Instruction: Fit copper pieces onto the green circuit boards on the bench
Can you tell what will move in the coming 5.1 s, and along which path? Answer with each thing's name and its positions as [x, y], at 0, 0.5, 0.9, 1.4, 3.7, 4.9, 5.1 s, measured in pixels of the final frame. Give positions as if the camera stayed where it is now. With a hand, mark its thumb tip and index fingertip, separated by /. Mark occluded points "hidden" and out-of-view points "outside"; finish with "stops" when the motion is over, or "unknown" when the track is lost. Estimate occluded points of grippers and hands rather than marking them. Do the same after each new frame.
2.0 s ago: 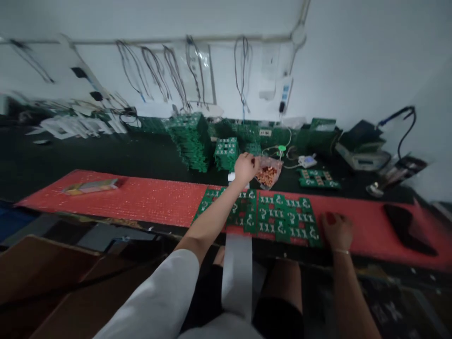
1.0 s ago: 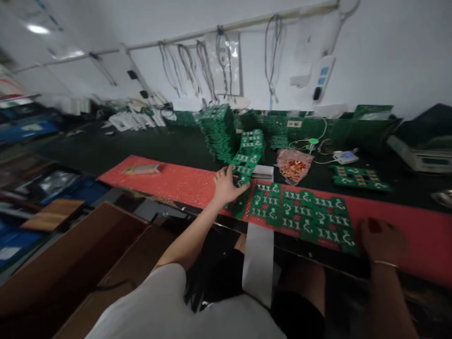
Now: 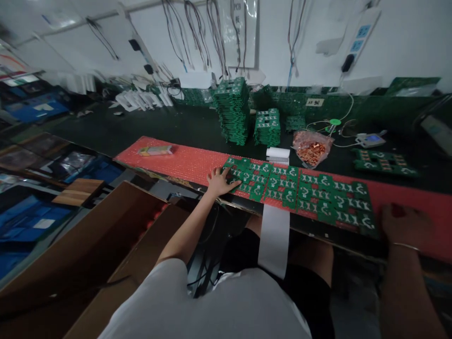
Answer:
green circuit board: [232, 172] [238, 176] [243, 174] stops
green circuit board: [254, 180] [261, 180] [266, 174] stops
handful of copper pieces: hidden hidden hidden hidden [313, 149] [309, 207] [310, 211]
right hand: [387, 204]/[397, 206] [386, 203]/[399, 206] [402, 207]/[416, 206] [409, 201]/[412, 202] [413, 204]/[418, 205] [319, 207]/[317, 207] [322, 209]/[320, 210]

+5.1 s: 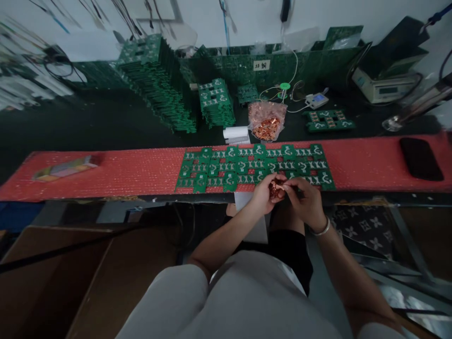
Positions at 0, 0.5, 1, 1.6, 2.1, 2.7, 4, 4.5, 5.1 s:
handful of copper pieces: [276, 191] [284, 197] [285, 198] [284, 195] [280, 191] [278, 186] [280, 190] [277, 186] [277, 191]
left hand: [277, 172]/[283, 180] [294, 185]/[291, 183] [300, 189]/[293, 193] [293, 185]/[296, 186] [291, 180]/[293, 182] [282, 174]/[286, 181] [289, 176]/[291, 182] [280, 172]/[287, 178] [278, 170]/[283, 175]
right hand: [286, 187]/[285, 188] [298, 186]/[298, 186] [299, 197]/[291, 189] [312, 156]/[310, 155] [310, 152]/[306, 151] [290, 179]/[284, 174] [305, 154]/[301, 153] [307, 156]/[301, 159] [281, 183]/[276, 182]

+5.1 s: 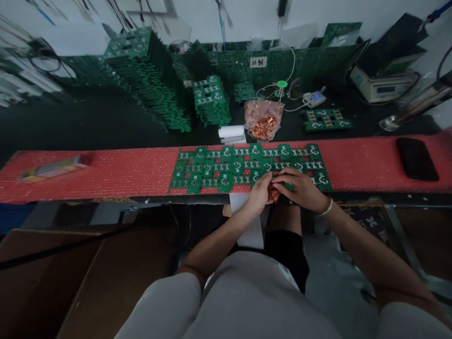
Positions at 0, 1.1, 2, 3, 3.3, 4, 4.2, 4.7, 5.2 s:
left hand: [273, 171]/[279, 177] [285, 182]/[283, 190] [290, 186]/[288, 191] [289, 184]/[287, 190] [289, 184]/[287, 189] [287, 183]/[287, 185] [283, 190]/[284, 183] [277, 184]/[277, 183] [276, 185]/[274, 179]
right hand: [276, 185]/[271, 184] [286, 188]/[283, 182] [312, 173]/[308, 168] [311, 168]/[304, 168] [310, 169]/[305, 170] [294, 178]/[289, 174] [297, 154]/[294, 153] [296, 154]/[292, 155] unknown

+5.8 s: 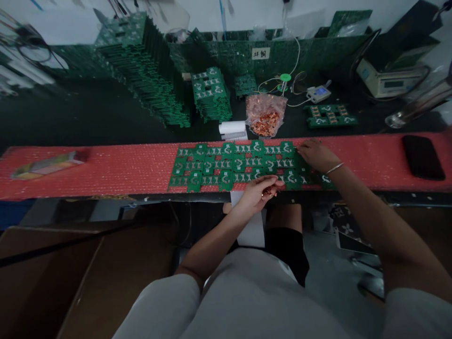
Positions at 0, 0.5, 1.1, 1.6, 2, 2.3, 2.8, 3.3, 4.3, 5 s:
handful of copper pieces: [268, 192] [268, 191] [271, 193] [275, 199] [275, 198] [273, 194] [267, 191] [269, 195] [265, 197] [257, 190]
left hand: [278, 179]/[277, 179] [277, 179]/[277, 179] [280, 181]/[279, 186] [285, 185]/[282, 190] [282, 185]/[285, 189] [280, 190]/[282, 185] [267, 174]/[277, 179] [269, 176]/[278, 184] [272, 184]/[272, 188] [257, 176]/[267, 176]
right hand: [299, 153]/[295, 157] [301, 155]/[294, 156] [280, 181]/[277, 182] [284, 192]/[279, 188] [294, 168]/[291, 165] [292, 165]/[288, 165] [292, 173]/[284, 167] [274, 187]/[275, 188] [279, 152]/[276, 151] [273, 164]/[269, 164]

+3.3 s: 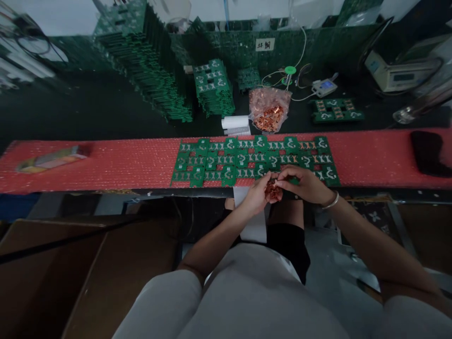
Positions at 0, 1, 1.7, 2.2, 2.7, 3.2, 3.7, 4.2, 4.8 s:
handful of copper pieces: [273, 190] [269, 192] [260, 186] [263, 187] [265, 193] stops
left hand: [273, 171]/[282, 180] [276, 179]/[276, 183] [261, 171]/[271, 171] [264, 173]/[267, 182] [273, 180]/[271, 190] [274, 178]/[271, 191] [278, 183]/[277, 188] [279, 183]/[279, 186] [277, 181]/[278, 185]
right hand: [278, 182]/[279, 183] [283, 147]/[279, 146] [277, 160]/[273, 159] [270, 174]/[267, 175] [274, 188]/[272, 183] [276, 187]/[273, 183] [279, 187]/[276, 181] [291, 164]/[290, 160] [290, 161]/[287, 159]

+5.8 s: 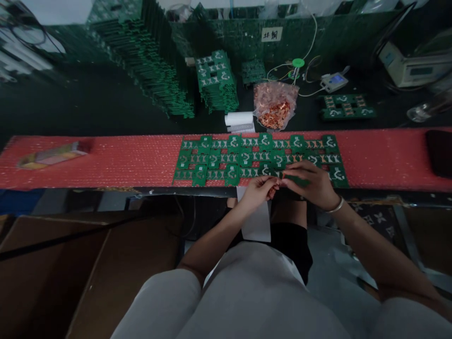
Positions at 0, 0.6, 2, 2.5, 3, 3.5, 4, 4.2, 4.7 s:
handful of copper pieces: [272, 192] [269, 192] [258, 191] [251, 188] [244, 190] [243, 190] [242, 190] [239, 190] [235, 187]
left hand: [280, 179]/[279, 186] [279, 179]/[275, 187] [267, 178]/[265, 183] [256, 174]/[259, 176] [249, 174]/[255, 176] [251, 177]/[251, 182] [248, 182]/[251, 175] [246, 181]/[248, 175] [238, 174]/[245, 176]
right hand: [286, 178]/[283, 173] [289, 161]/[286, 159] [269, 186]/[262, 184] [267, 170]/[261, 167] [268, 162]/[263, 161] [254, 184]/[249, 176] [259, 165]/[257, 162] [260, 161]/[258, 159] [264, 162]/[260, 161]

